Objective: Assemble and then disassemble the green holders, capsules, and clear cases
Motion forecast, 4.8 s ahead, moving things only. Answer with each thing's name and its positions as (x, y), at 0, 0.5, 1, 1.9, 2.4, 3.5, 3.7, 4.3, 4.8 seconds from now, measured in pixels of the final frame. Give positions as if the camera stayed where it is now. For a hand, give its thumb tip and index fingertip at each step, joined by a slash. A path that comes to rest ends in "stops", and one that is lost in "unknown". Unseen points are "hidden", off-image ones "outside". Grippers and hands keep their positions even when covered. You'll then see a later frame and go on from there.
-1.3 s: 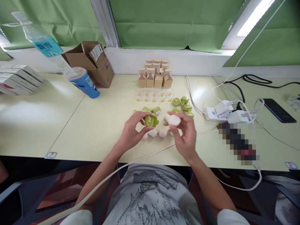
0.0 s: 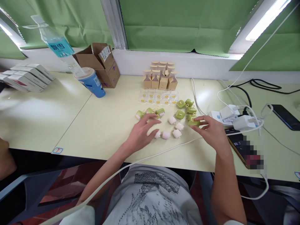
green holder: (194, 122) (190, 121) (189, 121) (186, 119) stops
green holder: (140, 114) (141, 116) (139, 113) (156, 126) (157, 123) (141, 123) (142, 119) (159, 130) (201, 122)
pale pink capsule: (138, 117) (141, 115) (145, 113) (161, 129) (163, 126) (148, 116) (146, 114) (156, 121) (164, 126)
left hand: (155, 128)/(159, 122) (139, 121)/(141, 112) (143, 118)/(137, 112) (157, 130)/(161, 123) (158, 128)/(162, 121) (139, 126)/(145, 119) (141, 124)/(147, 113) (161, 135)/(162, 118) (144, 125)/(156, 116)
right hand: (190, 123)/(193, 121) (190, 124)/(195, 124) (181, 123)/(182, 124) (162, 132)/(157, 120) (163, 130)/(161, 122) (171, 125)/(167, 122) (170, 127)/(164, 123) (161, 136)/(158, 127) (198, 125)/(201, 122)

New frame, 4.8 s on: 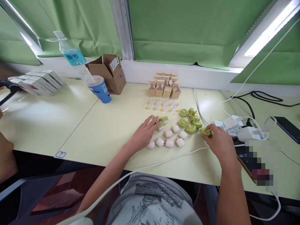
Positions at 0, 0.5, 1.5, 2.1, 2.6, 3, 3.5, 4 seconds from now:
green holder: (206, 132) (200, 130) stops
green holder: (159, 125) (161, 128) (166, 137) (163, 132) (162, 132) (160, 132) (161, 133) (163, 133)
pale pink capsule: (161, 128) (164, 130) (172, 136) (166, 136) (164, 137) (161, 136) (164, 136) (168, 134)
left hand: (148, 132)/(160, 124) (153, 132)/(163, 129) (168, 143)/(170, 133) (159, 135)/(165, 134) (157, 135)/(162, 137) (156, 135)/(159, 138) (159, 135)/(165, 133) (163, 136)/(168, 130)
right hand: (203, 134)/(206, 132) (208, 127)/(208, 126) (169, 141)/(170, 133) (167, 139)/(164, 130) (165, 140)/(162, 133) (163, 139)/(161, 131) (165, 138)/(163, 131) (166, 138)/(166, 130)

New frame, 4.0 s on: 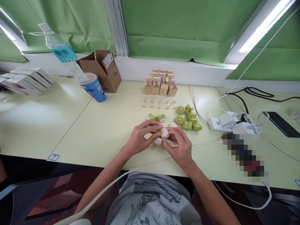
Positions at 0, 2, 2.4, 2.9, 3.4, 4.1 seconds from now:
green holder: (159, 131) (171, 115) stops
green holder: (161, 117) hidden (167, 88) (163, 91) (164, 91) (161, 107)
pale pink capsule: (165, 133) (151, 129) stops
pale pink capsule: (162, 121) hidden (174, 91) (168, 95) (169, 93) (164, 120)
left hand: (160, 134)/(164, 128) (165, 116)/(165, 110) (174, 89)/(170, 85) (169, 97)/(169, 94) (167, 94)/(169, 92) (158, 110)/(163, 108)
right hand: (163, 136)/(163, 128) (183, 88)/(177, 91) (164, 95)/(164, 89) (161, 99)/(161, 89) (163, 95)/(163, 92) (169, 123)/(165, 122)

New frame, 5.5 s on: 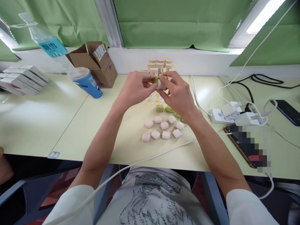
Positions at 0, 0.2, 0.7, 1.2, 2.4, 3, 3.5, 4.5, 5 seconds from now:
green holder: (156, 79) (155, 82) (156, 81) hidden (148, 108) stops
pale pink capsule: (164, 126) (164, 126) (164, 126) (164, 126) (164, 126) (164, 126) (164, 126) (164, 126) (158, 127)
pale pink capsule: (149, 124) (149, 124) (149, 124) (149, 124) (143, 121) (142, 118) (142, 120) (139, 120) (138, 120)
pale pink capsule: (158, 119) (158, 119) (158, 119) (158, 119) (151, 120) (149, 120) (148, 117) (145, 120) (144, 119)
pale pink capsule: (161, 84) (159, 84) (165, 81) (165, 111) hidden hidden hidden (150, 119) (151, 118)
left hand: (157, 85)/(155, 87) (156, 86)/(154, 94) (162, 89)/(161, 78) (151, 116)/(150, 108) (149, 125)/(147, 122) (146, 122)/(149, 115) (149, 120)/(151, 115) (141, 122)/(144, 116) (142, 122)/(145, 118)
right hand: (158, 89)/(153, 73) (159, 90)/(151, 79) (158, 83)/(162, 74) (171, 111)/(165, 112) (156, 119)/(155, 120) (154, 116)/(153, 120) (157, 115)/(154, 117) (154, 117)/(149, 117) (159, 127)/(156, 123)

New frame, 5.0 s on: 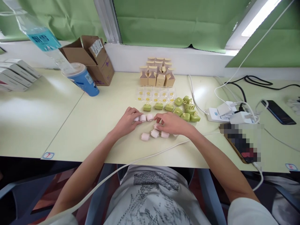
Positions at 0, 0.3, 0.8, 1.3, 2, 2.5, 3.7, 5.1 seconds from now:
pale pink capsule: (157, 126) (161, 116) (155, 116) (158, 117) (160, 119) stops
pale pink capsule: (155, 133) (155, 133) (155, 133) (155, 133) (155, 133) (155, 133) (157, 135) (162, 138)
left hand: (140, 121)/(143, 117) (140, 119)/(143, 115) (143, 118)/(146, 114) (145, 121)/(149, 115) (145, 121)/(146, 113) (145, 120)/(146, 116) (155, 137)/(158, 128) (159, 143)/(160, 136)
right hand: (158, 126)/(154, 122) (160, 118)/(158, 116) (153, 119)/(152, 115) (155, 120)/(157, 118) (168, 118)/(169, 117) (168, 123)/(166, 118) (178, 133)/(175, 126) (179, 132)/(174, 129)

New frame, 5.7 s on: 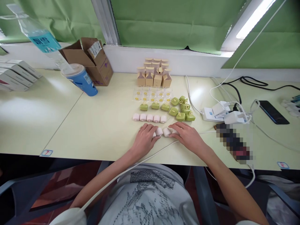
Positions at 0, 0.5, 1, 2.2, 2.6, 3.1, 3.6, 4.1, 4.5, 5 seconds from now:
pale pink capsule: (166, 132) (166, 135) (166, 136) (166, 134) (166, 133) (158, 128) (156, 126) (156, 126) (156, 127) (158, 132)
pale pink capsule: (154, 134) (153, 136) (153, 136) hidden (151, 134) (146, 129) (142, 126) (142, 127) (142, 126) (143, 131)
pale pink capsule: (159, 131) (158, 134) (159, 135) (159, 134) (158, 134) (151, 128) (148, 126) (149, 126) (149, 126) (151, 130)
pale pink capsule: (172, 131) (174, 132) hidden (172, 135) (169, 132) (166, 130) (163, 127) hidden hidden hidden
left hand: (157, 136)/(158, 129) (156, 138)/(159, 134) (155, 138)/(158, 134) (156, 137)/(159, 132) (152, 139)/(154, 126) (146, 131)/(148, 127) (137, 132)/(140, 121) (147, 136)/(146, 113) (148, 132)/(148, 118) (149, 144)/(150, 117)
right hand: (170, 133)/(168, 128) (177, 134)/(172, 129) (170, 137)/(162, 133) (166, 137)/(164, 130) (167, 138)/(163, 129) (160, 130)/(155, 126) (158, 132)/(158, 118) (147, 132)/(153, 114) (148, 131)/(150, 117) (148, 139)/(150, 117)

